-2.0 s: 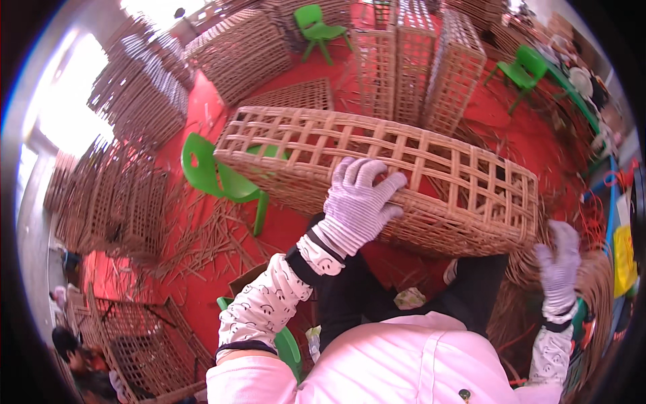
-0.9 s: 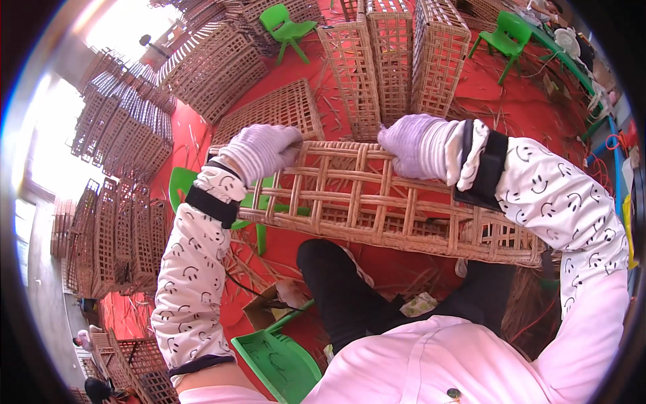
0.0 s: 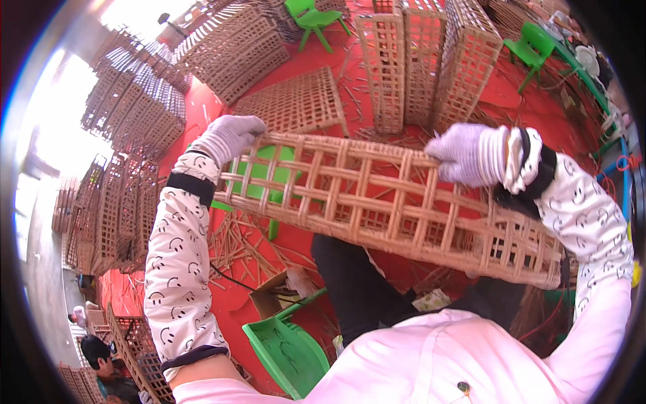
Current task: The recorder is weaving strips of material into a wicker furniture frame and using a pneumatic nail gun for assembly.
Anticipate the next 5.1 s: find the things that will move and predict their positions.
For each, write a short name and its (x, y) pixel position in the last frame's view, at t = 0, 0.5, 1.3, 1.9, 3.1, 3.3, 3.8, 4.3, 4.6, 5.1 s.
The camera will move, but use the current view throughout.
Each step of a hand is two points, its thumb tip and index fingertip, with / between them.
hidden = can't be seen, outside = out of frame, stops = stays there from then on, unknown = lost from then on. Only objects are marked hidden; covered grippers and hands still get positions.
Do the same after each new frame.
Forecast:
woven wicker furniture frame: (384, 202) (446, 206) (447, 182) (426, 165) (435, 176) (434, 171) (416, 171) (409, 166) (415, 184) (416, 177)
left hand: (250, 138)/(262, 128) (384, 215)/(390, 196) (397, 127)/(391, 108) (419, 117)/(415, 103) (329, 100)/(342, 83) (329, 92)/(348, 73) (331, 119)/(347, 97) (317, 181)/(319, 162) (245, 179)/(235, 170) (233, 181)/(243, 180)
right hand: (439, 172)/(437, 162) (538, 193)/(528, 175) (534, 194)/(536, 167) (523, 157)/(519, 132) (520, 200)/(529, 179) (510, 189)/(525, 173) (514, 202)/(525, 186) (515, 198)/(523, 184) (548, 201)/(552, 189) (553, 173)/(549, 165)

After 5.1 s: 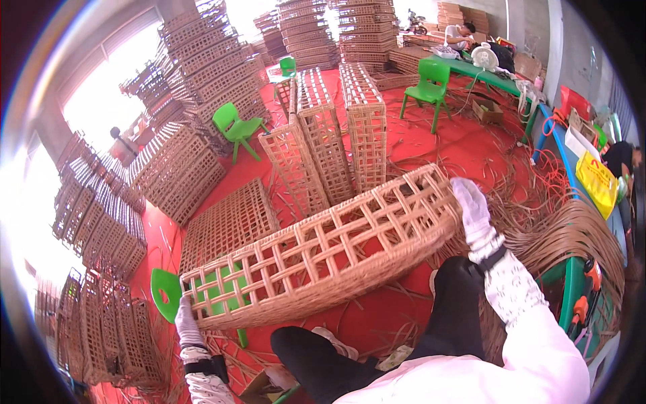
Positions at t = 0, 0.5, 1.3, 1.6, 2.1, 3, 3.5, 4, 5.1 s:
woven wicker furniture frame: (323, 258) (360, 234) (374, 246) (355, 222) (348, 203) (350, 217) (347, 222) (368, 228) (363, 225)
left hand: (184, 295)/(193, 294) (256, 299)/(266, 302) (300, 354)/(291, 336) (256, 286)/(259, 274) (268, 357)/(266, 354) (323, 306)/(322, 309) (341, 379)/(338, 383) (395, 202)/(355, 207) (404, 182)/(372, 201)
right hand: (458, 188)/(454, 183) (438, 187)/(434, 185) (451, 201)/(453, 196) (440, 161)/(443, 154) (431, 167)/(432, 152) (433, 153)/(433, 134) (427, 171)/(420, 153) (401, 116)/(386, 117) (373, 93)/(357, 97)

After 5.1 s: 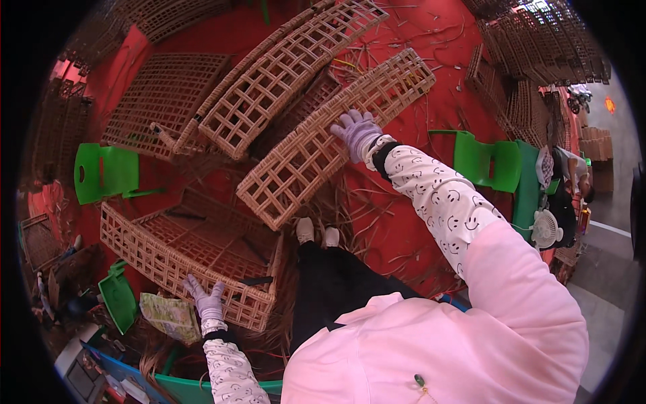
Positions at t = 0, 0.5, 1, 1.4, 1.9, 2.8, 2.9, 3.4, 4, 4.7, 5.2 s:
woven wicker furniture frame: (192, 258) (208, 245) stops
woven wicker furniture frame: (333, 139) (334, 140) (340, 136) (349, 132) (350, 125) (356, 135) (357, 136) (371, 124) (362, 105) (366, 102) (374, 93)
left hand: (219, 283)/(189, 273) (338, 185)/(308, 149) (335, 183)/(312, 149) (320, 199)/(301, 160) (315, 200)/(297, 160) (325, 220)/(311, 184) (333, 223)/(319, 189) (350, 176)/(337, 172) (421, 101)/(403, 80) (425, 98)/(401, 75) (419, 104)/(395, 78)
right hand: (352, 147)/(334, 126) (356, 157)/(341, 133) (365, 147)/(343, 114) (405, 108)/(393, 82) (408, 101)/(393, 79) (412, 77)/(411, 67) (417, 84)/(417, 76) (429, 89)/(424, 84) (420, 76)/(402, 66) (417, 88)/(403, 72) (421, 94)/(398, 80)

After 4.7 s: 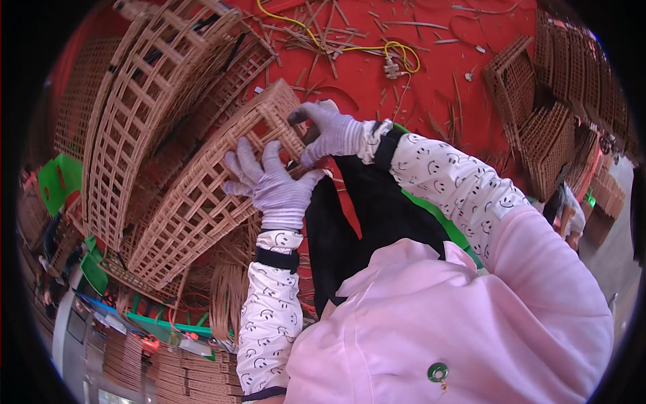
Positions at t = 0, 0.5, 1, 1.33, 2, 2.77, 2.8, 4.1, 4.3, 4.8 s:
woven wicker furniture frame: (214, 187) (235, 162) (220, 175) (195, 201) (193, 211) (183, 209) stops
left hand: (318, 172)/(270, 138) (306, 179)/(260, 146) (314, 177)/(277, 152) (317, 179)/(275, 144) (223, 229)/(213, 229) (200, 245)/(181, 246) (199, 246)/(183, 247) (180, 267)/(152, 254) (177, 268)/(156, 256) (155, 248)/(138, 246)
right hand: (305, 156)/(295, 113) (312, 166)/(282, 129) (304, 166)/(292, 134) (315, 156)/(304, 118) (312, 147)/(285, 130) (281, 170)/(272, 166) (281, 170)/(272, 166) (289, 172)/(276, 166) (289, 173)/(277, 167) (286, 176)/(277, 171)

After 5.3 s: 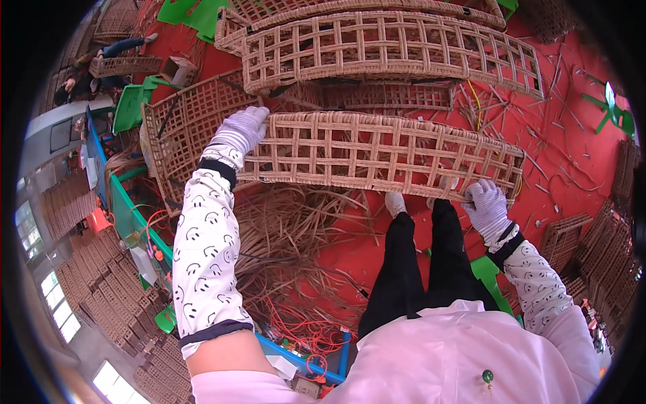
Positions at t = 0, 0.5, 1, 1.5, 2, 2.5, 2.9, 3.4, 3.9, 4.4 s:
woven wicker furniture frame: (378, 154) (372, 157) (353, 157) (374, 155) (403, 159) (440, 149) (449, 146) (419, 172) (402, 231) (404, 222)
left hand: (262, 125)/(262, 112) (302, 129)/(304, 108) (299, 124)/(298, 110) (342, 193)/(340, 188) (400, 148)/(388, 126) (454, 172)/(450, 148) (493, 193)/(486, 181) (483, 239)/(473, 227) (420, 322)/(411, 318) (398, 327)/(388, 320)
right hand: (465, 206)/(470, 194) (369, 130)/(367, 110) (343, 122)/(350, 113) (421, 135)/(413, 113) (472, 113)/(468, 107) (501, 183)/(493, 159) (480, 200)/(474, 170) (466, 205)/(451, 186) (446, 235)/(423, 224) (430, 266)/(409, 257)

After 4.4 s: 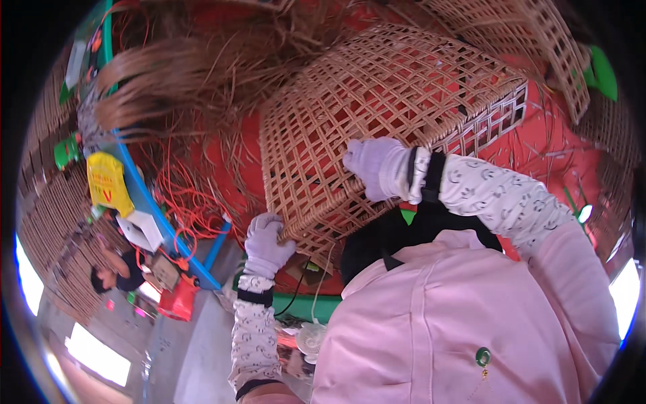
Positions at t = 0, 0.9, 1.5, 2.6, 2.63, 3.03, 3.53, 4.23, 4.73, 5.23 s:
woven wicker furniture frame: (376, 121) (348, 112) (358, 103) (383, 89) (385, 87) (383, 84) (378, 95) (379, 110) (379, 115) (369, 112)
left hand: (289, 242)/(281, 226) (334, 218)/(322, 197) (364, 198)/(337, 174) (441, 136)/(429, 110) (441, 137)/(430, 111) (440, 140)/(433, 113) (444, 131)/(410, 105) (366, 129)/(359, 129) (328, 172)/(321, 163) (347, 178)/(341, 165)
right hand: (374, 187)/(356, 162) (382, 183)/(371, 167) (425, 132)/(407, 103) (469, 118)/(458, 91) (469, 120)/(459, 93) (484, 112)/(482, 94) (496, 80)/(485, 62) (427, 95)/(422, 97) (428, 95)/(423, 91) (430, 109)/(420, 109)

